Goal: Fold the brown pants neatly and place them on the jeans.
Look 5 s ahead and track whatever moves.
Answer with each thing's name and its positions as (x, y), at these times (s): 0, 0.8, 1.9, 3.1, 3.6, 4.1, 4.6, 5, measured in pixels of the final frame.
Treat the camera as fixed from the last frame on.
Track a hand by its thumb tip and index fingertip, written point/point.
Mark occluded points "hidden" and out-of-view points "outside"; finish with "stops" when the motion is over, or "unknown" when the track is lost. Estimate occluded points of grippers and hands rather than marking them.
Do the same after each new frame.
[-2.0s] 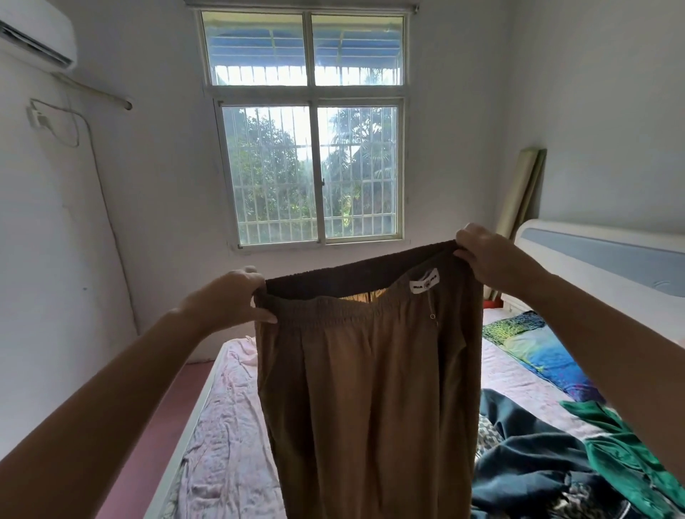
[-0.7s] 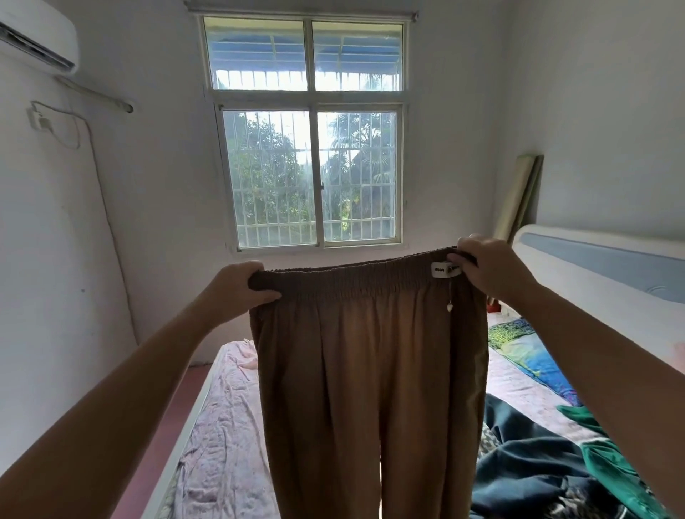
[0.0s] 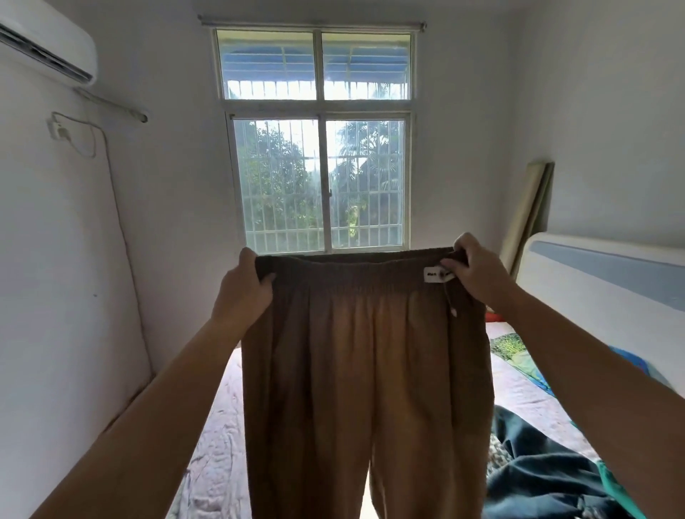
brown pants: (369, 396) (375, 451) (368, 432) outside outside outside outside outside
left hand: (273, 270)/(260, 263) (362, 342)/(360, 333) (336, 321)/(346, 289) (348, 427)/(362, 383) outside outside outside outside
right hand: (444, 260)/(456, 253) (362, 339)/(378, 321) (409, 372)/(388, 345) (538, 413)/(526, 370) outside outside outside outside

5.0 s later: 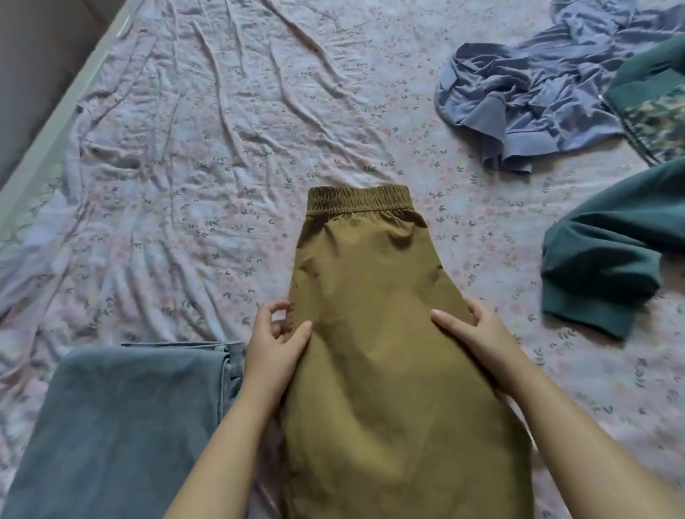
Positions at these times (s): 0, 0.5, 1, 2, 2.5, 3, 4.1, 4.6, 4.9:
brown pants: (391, 375) (396, 449) (399, 474) (399, 482) outside outside outside outside outside
left hand: (309, 321)/(294, 304) (319, 451)/(319, 446) (298, 474)/(309, 475) (297, 470)/(313, 473) outside outside outside outside outside
right hand: (430, 312)/(437, 302) (479, 465)/(486, 451) (505, 486)/(500, 491) (507, 506)/(480, 476) outside outside unknown

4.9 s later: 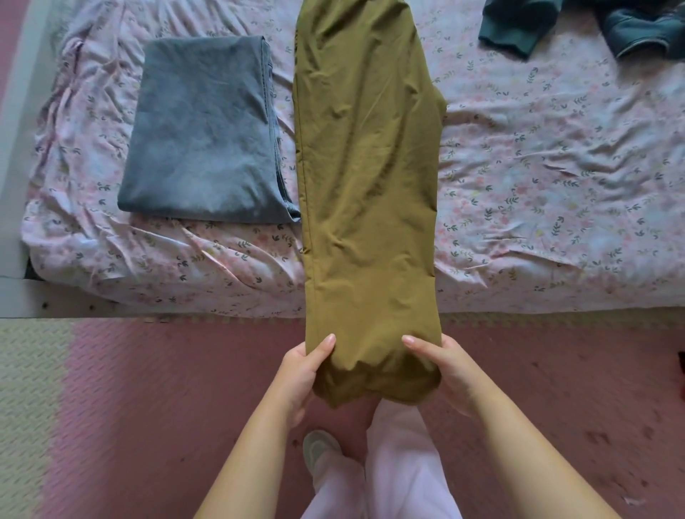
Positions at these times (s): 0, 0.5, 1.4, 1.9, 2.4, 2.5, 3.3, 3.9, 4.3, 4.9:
brown pants: (369, 193) (372, 208) (370, 77) (366, 92) (369, 97) (369, 92) (366, 90) (370, 95) (395, 163) (392, 148)
left hand: (335, 336)/(345, 337) (339, 377)/(347, 373) (324, 162)/(328, 154) (321, 76)/(318, 72) (336, 147)/(331, 153) (325, 133)/(323, 137) (319, 139)/(309, 134) (323, 200)/(303, 181) (335, 289)/(326, 261) (327, 231)/(322, 218)
right hand: (403, 338)/(389, 330) (403, 367)/(397, 360) (423, 162)/(426, 159) (417, 80)/(418, 79) (401, 143)/(407, 148) (411, 138)/(415, 143) (418, 142)/(429, 139) (418, 205)/(434, 198) (467, 291)/(483, 278) (481, 206)/(493, 203)

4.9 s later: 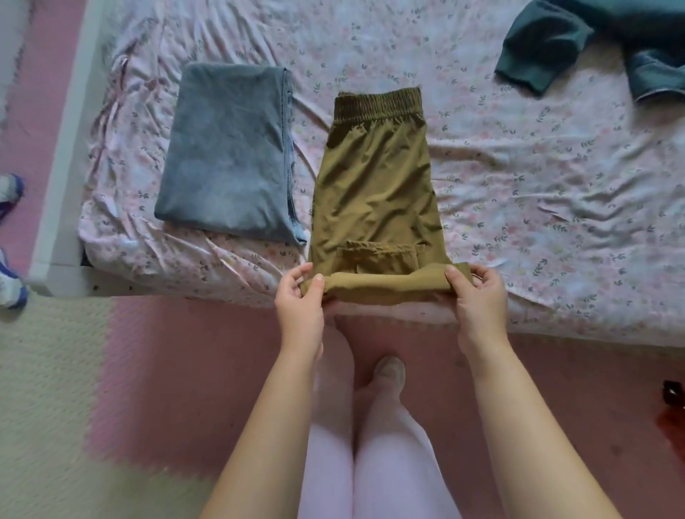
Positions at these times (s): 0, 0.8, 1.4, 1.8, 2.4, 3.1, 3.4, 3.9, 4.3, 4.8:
brown pants: (379, 209) (376, 168) (378, 165) (381, 167) (377, 168) (207, 37) (222, 156) (222, 146) (221, 153) (151, 129)
left hand: (317, 275)/(314, 264) (328, 94)/(329, 90) (349, 200)/(328, 160) (357, 197)/(336, 153) (338, 174)/(324, 124) (157, 48)/outside (183, 182)/(179, 149) (186, 119)/(181, 84) (186, 134)/(176, 106) (123, 178)/(140, 174)
right hand: (450, 266)/(462, 262) (428, 96)/(429, 101) (412, 198)/(435, 164) (411, 194)/(431, 162) (413, 170)/(443, 118) (262, 54)/outside (254, 182)/(275, 139) (258, 122)/(269, 80) (254, 140)/(267, 98) (250, 184)/(257, 175)

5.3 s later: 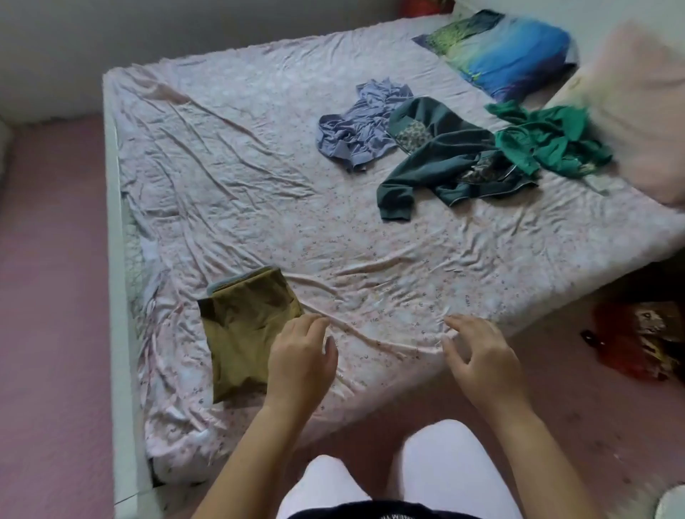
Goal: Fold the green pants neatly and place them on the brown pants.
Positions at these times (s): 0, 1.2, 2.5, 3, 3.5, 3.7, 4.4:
green pants: (550, 139) (550, 139) (561, 135) (603, 119) (624, 101) (615, 91) outside
left hand: (327, 341)/(326, 330) (635, 180)/(637, 171) (565, 169)/(560, 166) (573, 140)/(575, 141) (564, 91)/(564, 94) (549, 53)/(545, 57) outside
right hand: (442, 338)/(444, 325) outside (607, 154)/(597, 153) (654, 134)/(642, 125) outside outside outside

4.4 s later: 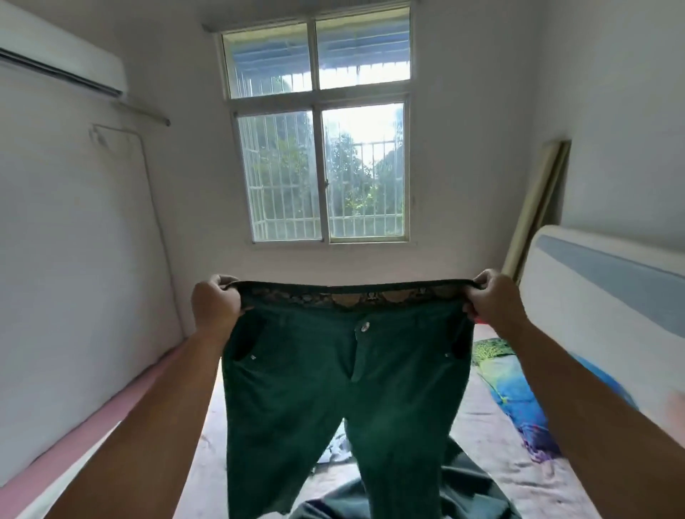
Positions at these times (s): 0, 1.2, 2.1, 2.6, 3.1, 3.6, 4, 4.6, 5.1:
green pants: (348, 396) (386, 416) (374, 411) (361, 461) (389, 486) (388, 481) (355, 469) outside outside
left hand: (231, 290)/(239, 281) (256, 304)/(272, 304) (256, 303)/(252, 304) (290, 363)/(289, 368) (369, 383)/(377, 381) (380, 388)/(387, 378) (314, 373)/(314, 360) (172, 454)/(171, 444) outside
right hand: (465, 291)/(470, 293) (492, 294)/(482, 288) (476, 292)/(478, 296) (422, 346)/(431, 344) (378, 381)/(380, 389) (415, 389)/(411, 367) (379, 397)/(381, 379) (239, 478)/(266, 451) outside

